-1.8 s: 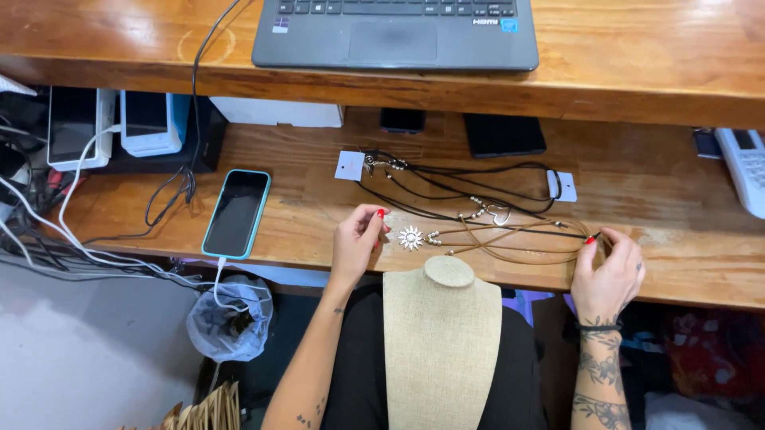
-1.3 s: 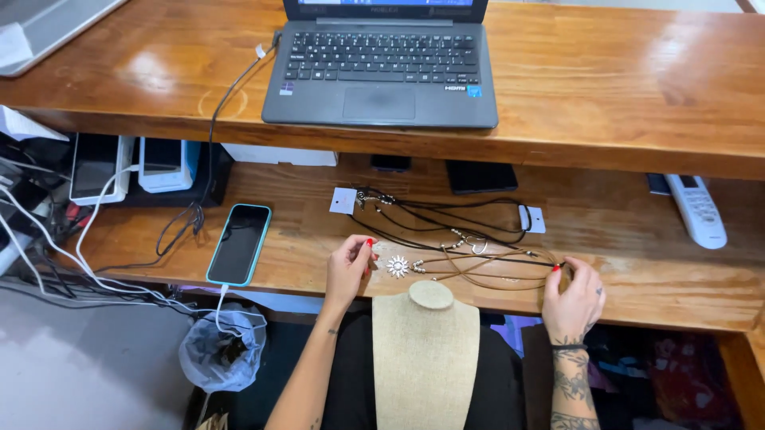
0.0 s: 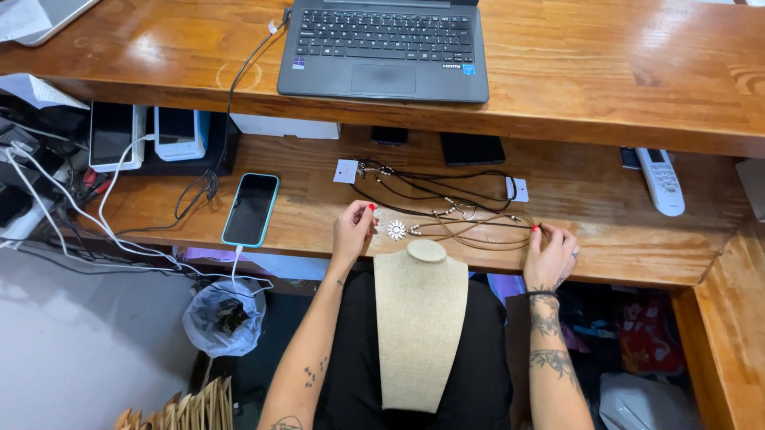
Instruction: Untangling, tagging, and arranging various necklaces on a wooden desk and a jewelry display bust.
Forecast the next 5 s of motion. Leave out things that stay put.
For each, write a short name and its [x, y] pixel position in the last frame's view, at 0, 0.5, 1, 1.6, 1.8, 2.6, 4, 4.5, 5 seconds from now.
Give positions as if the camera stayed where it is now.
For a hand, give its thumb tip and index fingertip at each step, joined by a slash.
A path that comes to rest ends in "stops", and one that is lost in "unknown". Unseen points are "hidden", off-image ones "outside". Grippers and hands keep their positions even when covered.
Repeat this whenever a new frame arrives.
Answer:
tan cord necklace with sun pendant: [460, 229] [459, 233] [460, 233] [461, 232] [479, 239] outside [419, 332] stops
left hand: [371, 209]/[378, 208] [369, 210]/[376, 207] [369, 209]/[377, 208] [406, 196]/[407, 184] [502, 210]/[489, 146] outside [402, 250]/[409, 248] [392, 238]/[394, 235] [353, 177]/[327, 172]
right hand: [535, 229]/[545, 229] [524, 229]/[541, 233] [531, 227]/[540, 226] [508, 179]/[504, 175] [507, 178]/[501, 172] outside [435, 246]/[432, 236] [463, 235]/[454, 236] [479, 240]/[458, 244]

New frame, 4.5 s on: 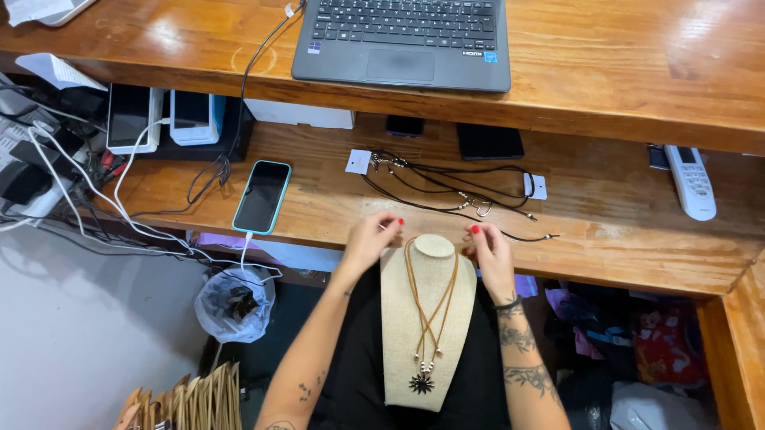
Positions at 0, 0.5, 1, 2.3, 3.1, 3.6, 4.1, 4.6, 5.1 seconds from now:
black cord necklace with heart pendant: [439, 197] [438, 197] [442, 195] [448, 222] [429, 305] [430, 311] [426, 315] [425, 321] [425, 321]
left hand: [402, 226]/[405, 224] [365, 164]/[340, 159] [381, 162]/[378, 155] [415, 270]/[437, 277] [421, 344]/[444, 347] [425, 344]/[445, 351] [414, 370]/[431, 372] [387, 399]/[399, 396] [370, 359]/[383, 368]
right hand: [475, 226]/[467, 228] [492, 232]/[470, 235] [501, 233]/[480, 235] [572, 156]/[572, 122] [442, 219]/[446, 220] [439, 235]/[440, 235] [453, 233]/[450, 224] [515, 213]/[511, 207] [516, 189]/[550, 179]

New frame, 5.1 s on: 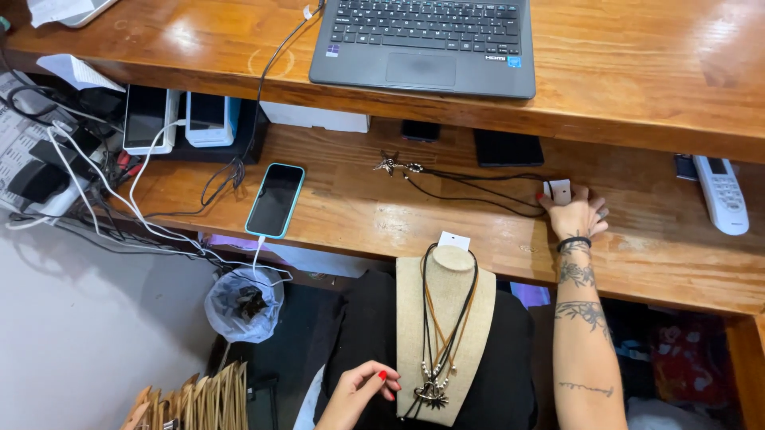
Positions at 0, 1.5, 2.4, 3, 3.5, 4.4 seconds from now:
black cord necklace with star pendant: [475, 188] [646, 305] [450, 317] [442, 320] [438, 317] [437, 330]
left hand: [385, 368]/[398, 378] [482, 369]/[490, 337] [438, 377]/[459, 378] [443, 393]/[454, 378] [438, 397]/[435, 385] [394, 283]/[405, 289]
right hand: [538, 196]/[573, 186] outside [467, 200]/[462, 196] [443, 225]/[462, 234] [451, 233]/[460, 221] [545, 276]/[516, 273]

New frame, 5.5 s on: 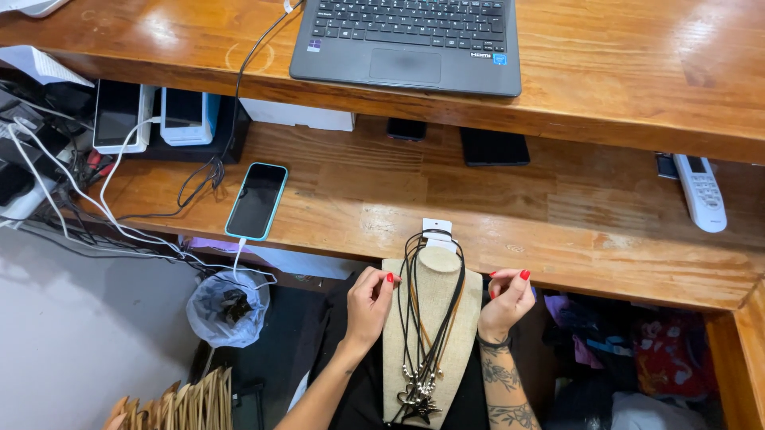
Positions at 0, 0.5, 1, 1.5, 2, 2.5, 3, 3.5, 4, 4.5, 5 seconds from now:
left hand: [390, 275]/[398, 281] [391, 275]/[399, 281] [390, 275]/[399, 281] [391, 275]/[400, 281] [391, 274]/[400, 282] [393, 274]/[401, 282] [394, 275]/[401, 281] [391, 272]/[400, 279] [428, 221]/[417, 212] [439, 237]/[432, 210] [438, 238]/[431, 215]

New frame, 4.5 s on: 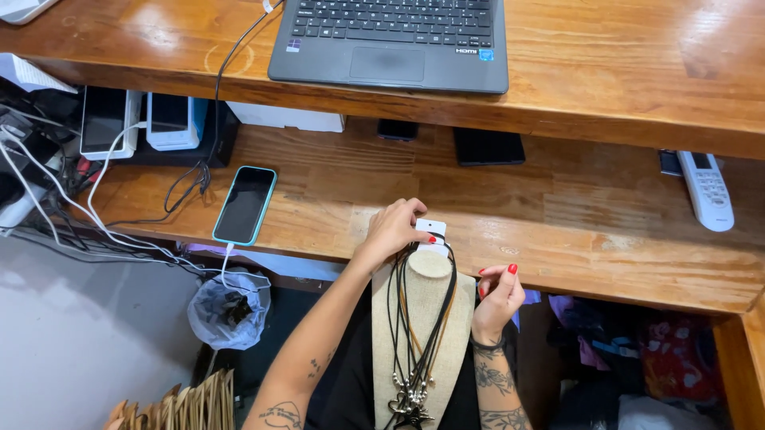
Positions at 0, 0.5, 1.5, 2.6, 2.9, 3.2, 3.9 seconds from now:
black cord necklace with star pendant: [418, 330] [418, 328] [424, 354] [472, 250] [452, 209] [434, 192] [421, 182]
left hand: [431, 241]/[424, 213] [430, 241]/[423, 218] [457, 270]/[464, 246] [391, 161]/[396, 146] [378, 165]/[377, 153] [365, 157]/[359, 148] [354, 154]/[338, 143]
right hand: [516, 267]/[482, 274] [516, 266]/[482, 274] [507, 266]/[480, 266] [535, 314]/[517, 320] [518, 249]/[511, 264] [499, 218]/[501, 227] [492, 206]/[492, 184]

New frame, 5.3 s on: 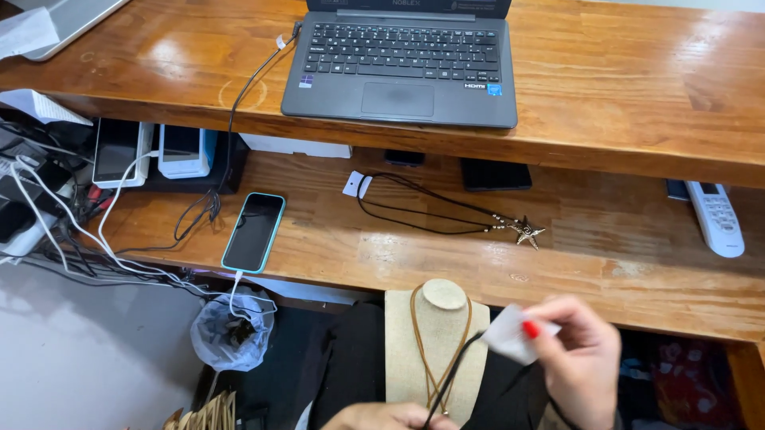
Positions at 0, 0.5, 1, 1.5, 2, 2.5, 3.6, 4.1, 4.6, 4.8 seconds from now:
tan cord necklace with sun pendant: [434, 370] [434, 370] [434, 370] [434, 370] [434, 370] [437, 377] [433, 404] [442, 289] [428, 260] [429, 261]
black cord necklace with heart pendant: [478, 376] [491, 285] [492, 254] [492, 241] [493, 241] [486, 243] stops
left hand: outside [398, 306]/[412, 318] [432, 251]/[428, 254] [453, 240]/[439, 241] [436, 248]/[429, 248] [448, 283]/[453, 285] [452, 340]/[460, 336] [366, 238]/[369, 229] [359, 235]/[360, 228] [357, 237]/[357, 228]
right hand: [527, 324]/[530, 319] [621, 257]/[621, 263] [585, 256]/[594, 245] [597, 235]/[603, 234] [619, 240]/[617, 232] [632, 241]/[627, 235] outside [525, 333]/[512, 335] [491, 287]/[489, 274] [502, 282]/[504, 271]

